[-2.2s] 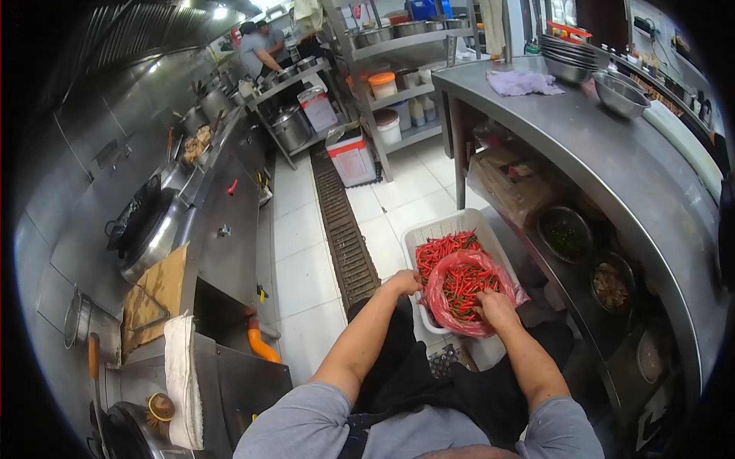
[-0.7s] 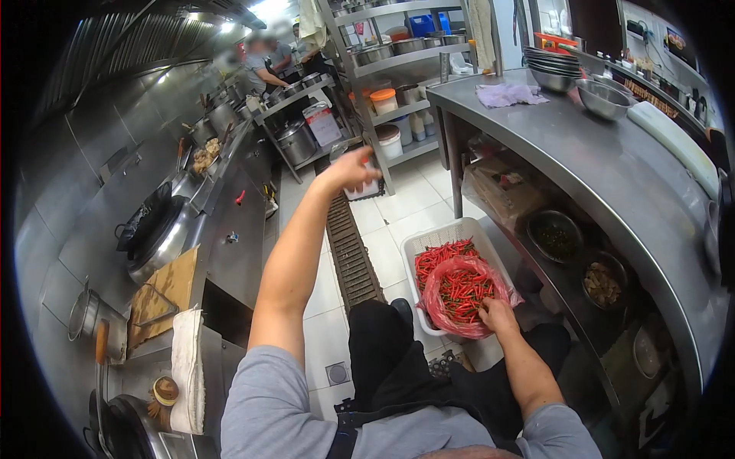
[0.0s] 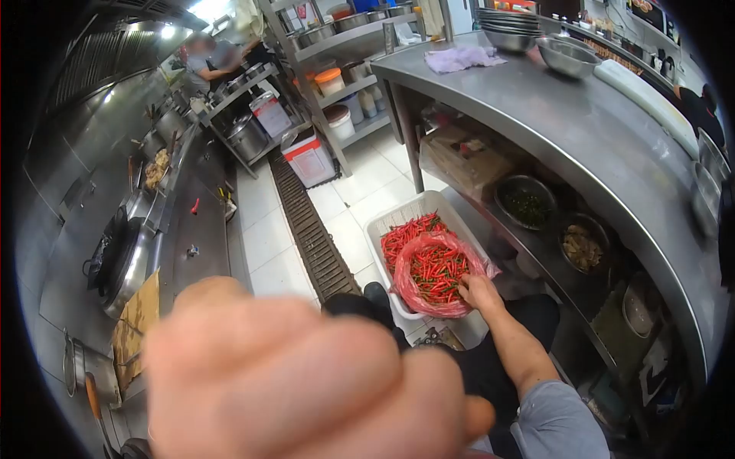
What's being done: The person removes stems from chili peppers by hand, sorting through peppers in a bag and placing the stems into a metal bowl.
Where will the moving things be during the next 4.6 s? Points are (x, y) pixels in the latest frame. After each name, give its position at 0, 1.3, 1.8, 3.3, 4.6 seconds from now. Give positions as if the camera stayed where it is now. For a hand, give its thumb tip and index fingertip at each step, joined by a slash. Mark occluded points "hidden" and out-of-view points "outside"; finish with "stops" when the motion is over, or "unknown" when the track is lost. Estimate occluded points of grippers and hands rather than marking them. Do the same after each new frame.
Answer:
small bunch of chili peppers: hidden hidden hidden (434, 258) (447, 251)
left hand: (484, 396)/(429, 424) (293, 100)/(291, 86) (576, 251)/(641, 166) (422, 257)/(427, 250) (446, 248)/(446, 243)
right hand: (462, 287)/(464, 283) (462, 289)/(466, 286) (468, 291)/(471, 287) (441, 259)/(440, 260) (452, 257)/(452, 262)

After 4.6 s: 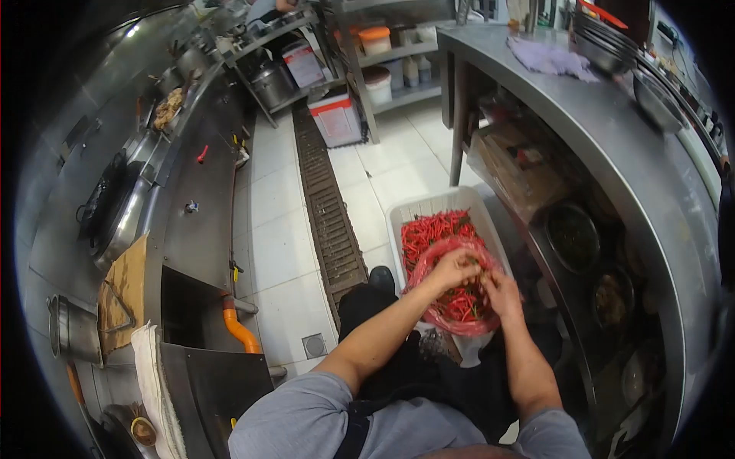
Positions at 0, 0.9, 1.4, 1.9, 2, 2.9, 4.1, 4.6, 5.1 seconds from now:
small bunch of chili peppers: (479, 270) (476, 263) (477, 273) (439, 215) hidden hidden hidden hidden hidden
left hand: (479, 268)/(480, 261) (468, 254)/(470, 254) (479, 266)/(476, 269) (445, 216)/(439, 203) (442, 226)/(435, 209) (473, 278)/(472, 278) (485, 272)/(486, 267) (478, 267)/(479, 268) (482, 268)/(481, 269)
right hand: (482, 277)/(481, 282) (487, 275)/(483, 275) (482, 282)/(482, 280) (580, 238)/(586, 228) (580, 240)/(585, 229) (481, 283)/(482, 284) (488, 280)/(486, 278) (483, 285)/(482, 279) (484, 287)/(480, 286)

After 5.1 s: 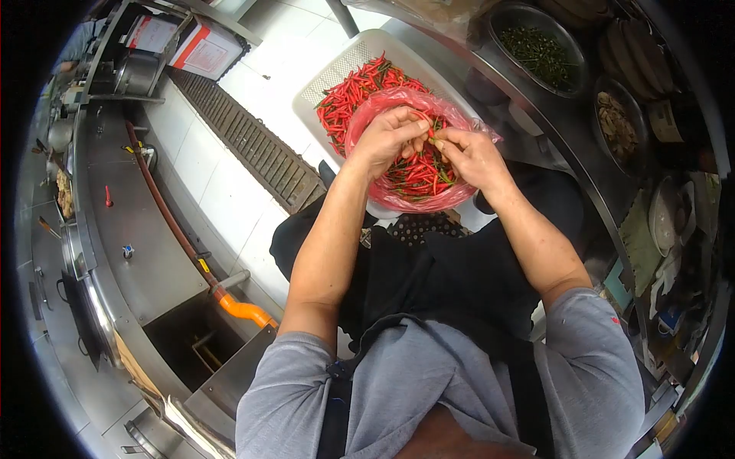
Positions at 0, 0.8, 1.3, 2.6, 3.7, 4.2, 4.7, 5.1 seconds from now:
small bunch of chili peppers: hidden hidden hidden (426, 165) (429, 165) (411, 163) (422, 168) (423, 167)
left hand: (425, 125)/(424, 126) (361, 104)/(357, 84) (397, 140)/(402, 130) (429, 169)/(428, 163) (424, 160)/(427, 151) (410, 149)/(415, 141) (419, 165)/(424, 151) (422, 163)/(424, 156)
right hand: (440, 147)/(435, 147) (568, 65)/(567, 49) (437, 160)/(441, 157) (441, 176)/(440, 180) (440, 169)/(437, 173) (424, 173)/(419, 172) (436, 168)/(435, 175) (437, 171)/(434, 167)

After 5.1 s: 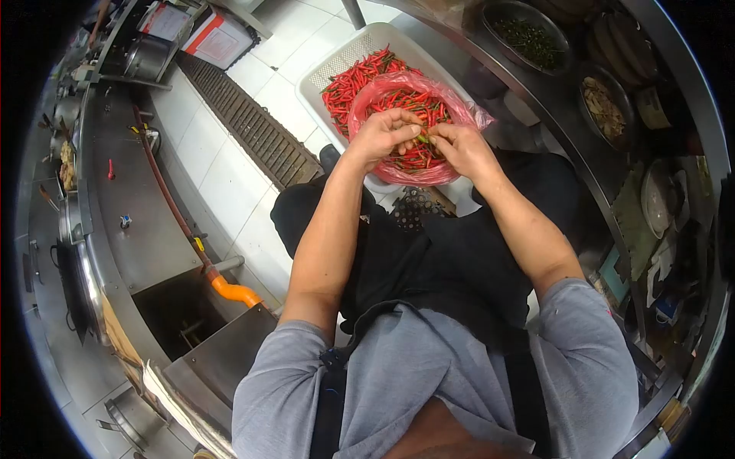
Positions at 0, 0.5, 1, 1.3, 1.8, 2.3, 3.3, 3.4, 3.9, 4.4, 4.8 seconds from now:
small bunch of chili peppers: (420, 135) (423, 125) (428, 123) (422, 117) hidden hidden hidden hidden hidden hidden hidden
small bunch of chili peppers: hidden hidden hidden hidden hidden hidden hidden hidden (446, 126) (431, 147) (433, 159)
left hand: (420, 130)/(422, 126) (424, 116)/(422, 112) (427, 115)/(424, 111) (419, 111)/(419, 106) (368, 68)/(364, 61) (404, 104)/(408, 92) (412, 130)/(409, 112) (411, 131)/(407, 112) (450, 120)/(436, 94) (432, 131)/(427, 116) (434, 145)/(431, 131)
right hand: (434, 140)/(431, 137) (433, 131)/(427, 135) (435, 130)/(431, 130) (428, 141)/(422, 139) (579, 18)/(581, 10) (463, 89)/(457, 75) (456, 122)/(454, 113) (455, 126)/(453, 118) (452, 137)/(448, 143) (453, 157)/(447, 156) (445, 185)/(439, 184)

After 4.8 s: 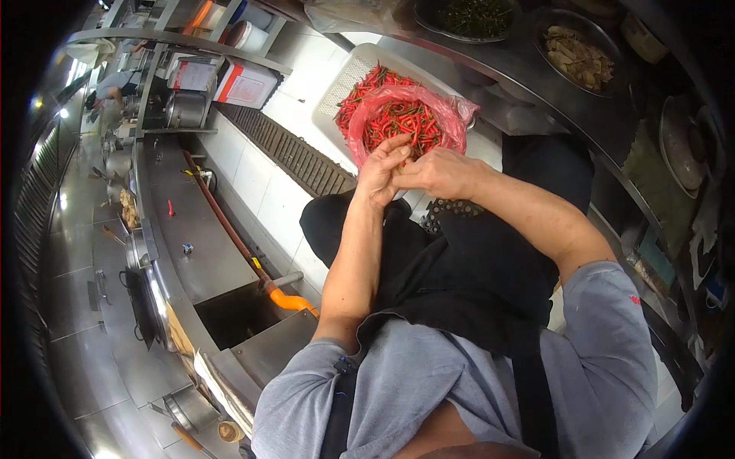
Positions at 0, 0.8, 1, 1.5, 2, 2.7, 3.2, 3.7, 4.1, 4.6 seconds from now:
small bunch of chili peppers: (404, 162) (410, 140) (411, 135) (414, 122) (406, 126) (403, 132) (404, 124) (412, 138) (415, 145) (415, 131)
left hand: (405, 148)/(405, 136) (394, 109)/(387, 107) (383, 108)/(383, 110) (415, 120)/(413, 114) (406, 126)/(404, 121) (387, 120)/(398, 122) (401, 112)/(403, 113) (411, 146)/(405, 140) (411, 154)/(409, 148) (409, 137)/(408, 131)
right hand: (414, 183)/(408, 183) (439, 99)/(436, 91) (434, 100)/(430, 94) (437, 101)/(433, 106) (414, 131)/(415, 135) (418, 129)/(413, 135) (421, 148)/(413, 143) (424, 143)/(426, 141) (426, 147)/(427, 147) (419, 127)/(417, 131)

